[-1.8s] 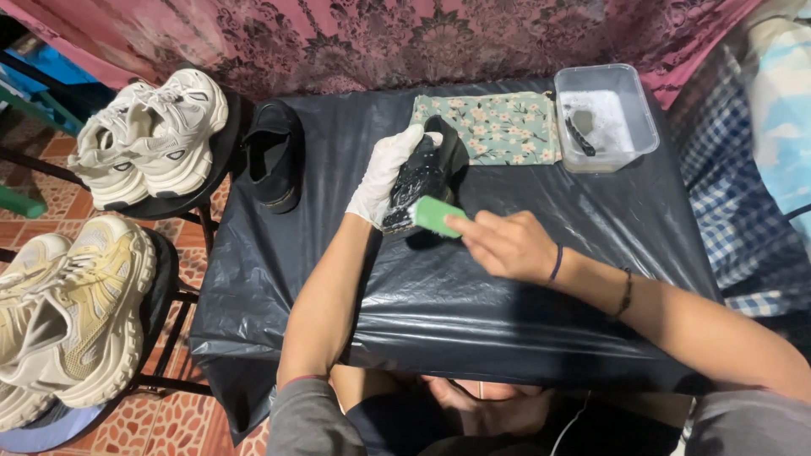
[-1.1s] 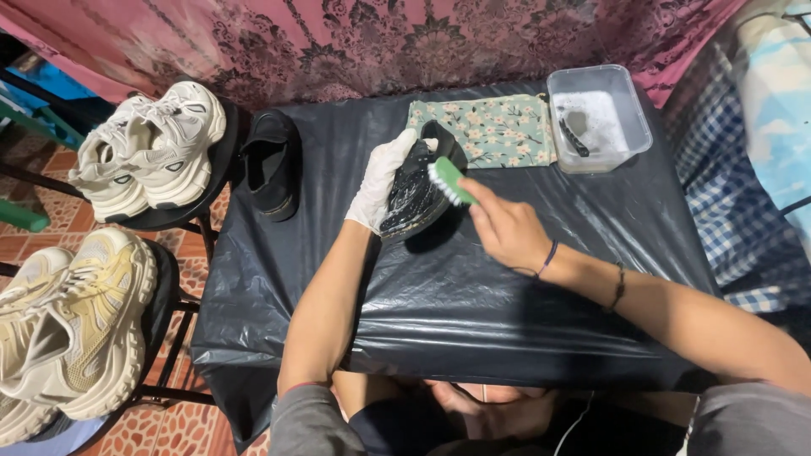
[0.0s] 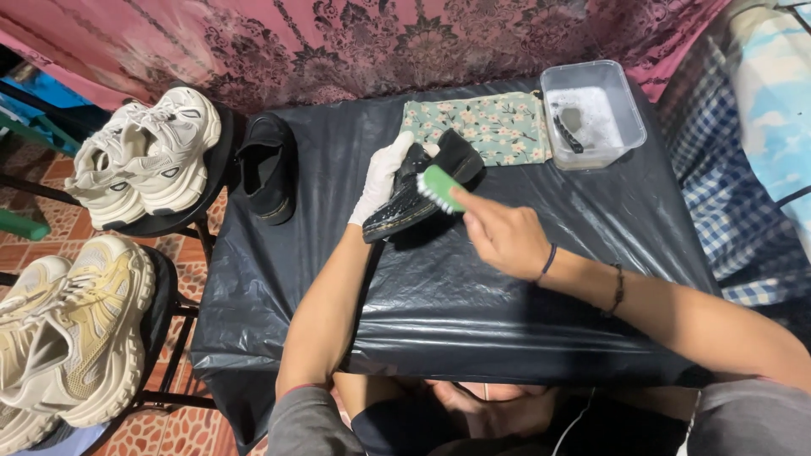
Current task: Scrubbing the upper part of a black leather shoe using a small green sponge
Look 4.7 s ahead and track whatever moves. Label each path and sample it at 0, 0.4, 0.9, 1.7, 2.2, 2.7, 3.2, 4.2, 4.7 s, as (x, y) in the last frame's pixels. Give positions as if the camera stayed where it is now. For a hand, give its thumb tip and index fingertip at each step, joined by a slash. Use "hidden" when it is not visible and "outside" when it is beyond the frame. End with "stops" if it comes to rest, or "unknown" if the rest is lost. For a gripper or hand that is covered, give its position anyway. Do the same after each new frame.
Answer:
green scrub brush: (442, 189) (440, 189) (441, 189) (433, 211) (417, 253) (444, 180) (443, 186) (440, 186) (432, 207)
right hand: (470, 219)/(449, 197) (471, 220)/(452, 199) (472, 222)/(452, 199) (466, 239)/(441, 220) (456, 271)/(425, 252) (472, 212)/(451, 188) (472, 214)/(450, 189) (472, 214)/(449, 192) (466, 227)/(445, 208)

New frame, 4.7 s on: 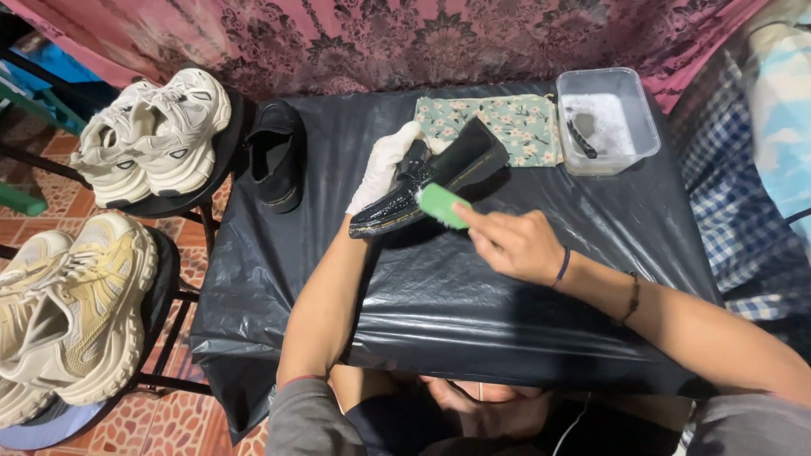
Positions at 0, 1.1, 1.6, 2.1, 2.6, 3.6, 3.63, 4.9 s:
soapy black leather loafer: (426, 181) (450, 208) (449, 208) (456, 216) stops
green scrub brush: (445, 206) (462, 237) (447, 236) (453, 219) (441, 245) (460, 276) (464, 276) (443, 248)
left hand: (425, 125)/(443, 149) (469, 182)/(448, 198) (449, 185)/(452, 188) (457, 181)/(455, 194) (463, 169)/(465, 202) (468, 179)/(461, 217) (467, 178)/(460, 217) (459, 190)/(457, 208)
right hand: (478, 228)/(458, 208) (481, 248)/(467, 233) (466, 251)/(454, 230) (470, 241)/(459, 220) (459, 258)/(452, 240) (479, 285)/(470, 271) (485, 285)/(476, 274) (474, 261)/(451, 250)

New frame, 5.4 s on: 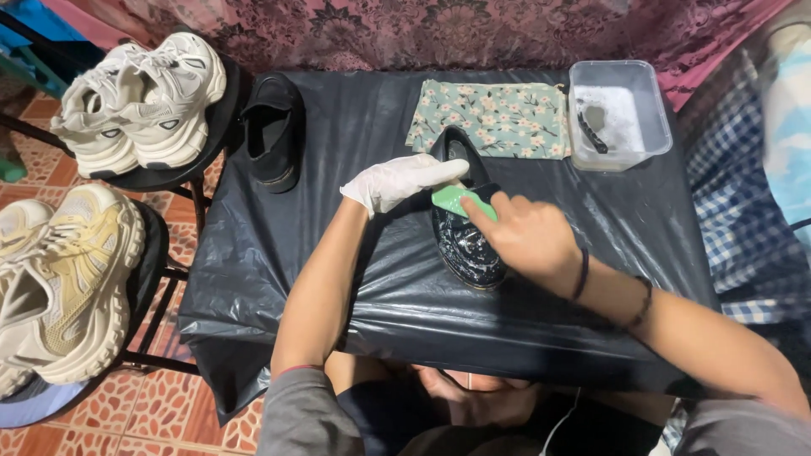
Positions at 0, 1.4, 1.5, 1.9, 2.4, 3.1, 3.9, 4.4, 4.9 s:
green scrub brush: (459, 201) (448, 236) (454, 232) (464, 277) (457, 266) (481, 286) (465, 273) (499, 287) (515, 275)
left hand: (468, 167)/(463, 199) (478, 142)/(469, 203) (474, 141)/(466, 206) (475, 146)/(478, 188) (485, 154)/(480, 200) (495, 157)/(468, 216) (494, 159)/(473, 215) (494, 156)/(471, 211) (468, 157)/(468, 213)
right hand: (488, 219)/(472, 210) (477, 252)/(458, 236) (485, 250)/(463, 233) (492, 284)/(478, 273) (487, 277)/(476, 269) (511, 295)/(504, 288) (501, 280)/(483, 271) (530, 295)/(521, 285) (549, 274)/(521, 266)

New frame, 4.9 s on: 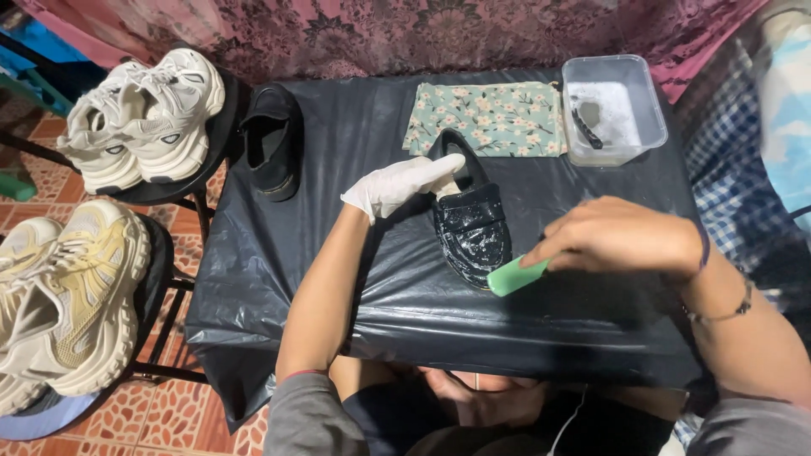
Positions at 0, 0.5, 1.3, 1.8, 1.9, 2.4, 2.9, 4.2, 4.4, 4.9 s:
green scrub brush: (514, 275) (522, 244) (499, 249) (493, 230) (493, 230) (478, 204) (476, 204) (503, 207) (505, 214) (508, 202)
left hand: (463, 159)/(465, 214) (482, 166)/(469, 205) (462, 187)/(450, 202) (467, 178)/(461, 196) (471, 171)/(470, 193) (474, 166)/(480, 208) (473, 165)/(476, 211) (478, 187)/(487, 201) (480, 172)/(481, 216) (478, 172)/(471, 219)
right hand: (548, 273)/(520, 265) (549, 243)/(538, 231) (499, 249)/(535, 254) (491, 217)/(538, 214) (489, 211)/(537, 212) (491, 210)/(521, 204) (481, 224)/(513, 210) (513, 221)/(546, 217) (514, 219)/(547, 219) (521, 209)/(547, 216)

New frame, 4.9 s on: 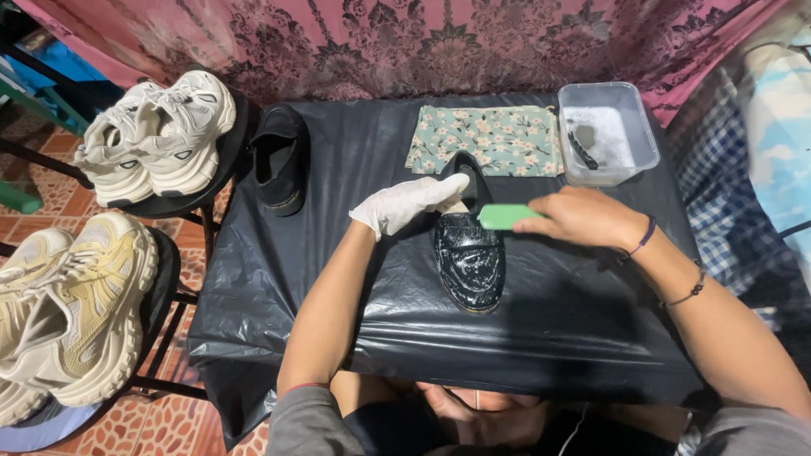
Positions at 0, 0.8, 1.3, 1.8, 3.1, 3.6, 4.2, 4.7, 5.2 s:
green scrub brush: (507, 217) (502, 240) (506, 214) (504, 221) (505, 224) (509, 224) (488, 233) (470, 234) (460, 235)
left hand: (478, 186)/(472, 232) (484, 186)/(473, 229) (485, 186)/(475, 225) (475, 190)/(472, 218) (466, 221)/(469, 223) (467, 222)/(470, 224) (468, 222)/(472, 223) (470, 225)/(474, 225) (472, 214)/(480, 213)
right hand: (519, 223)/(545, 231) (516, 244)/(526, 249) (518, 224)/(529, 231) (515, 227)/(536, 236) (515, 227)/(538, 236) (517, 226)/(543, 235) (496, 237)/(522, 243) (479, 253)/(507, 243) (469, 254)/(468, 228)

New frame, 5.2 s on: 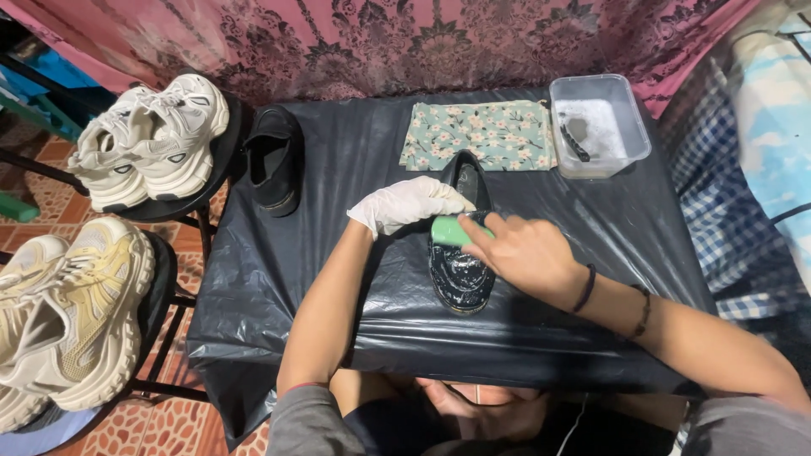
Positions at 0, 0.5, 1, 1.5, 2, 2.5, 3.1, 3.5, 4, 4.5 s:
green scrub brush: (456, 232) (447, 251) (453, 229) (467, 240) (492, 215) (502, 212) (497, 211) (503, 200) (505, 224) (504, 234)
left hand: (468, 210)/(476, 209) (470, 202)/(478, 204) (469, 192)/(476, 202) (467, 205)/(479, 208) (468, 207)/(478, 206) (471, 213)/(479, 215) (462, 221)/(472, 221) (455, 220)/(470, 215) (459, 221)/(471, 213) (463, 220)/(479, 212)
right hand: (466, 250)/(464, 224) (472, 260)/(461, 247) (462, 250)/(466, 237) (481, 248)/(489, 239) (512, 230)/(500, 206) (522, 223)/(522, 202) (519, 217)/(517, 210) (524, 216)/(518, 212) (525, 228)/(516, 232) (524, 237)/(521, 241)

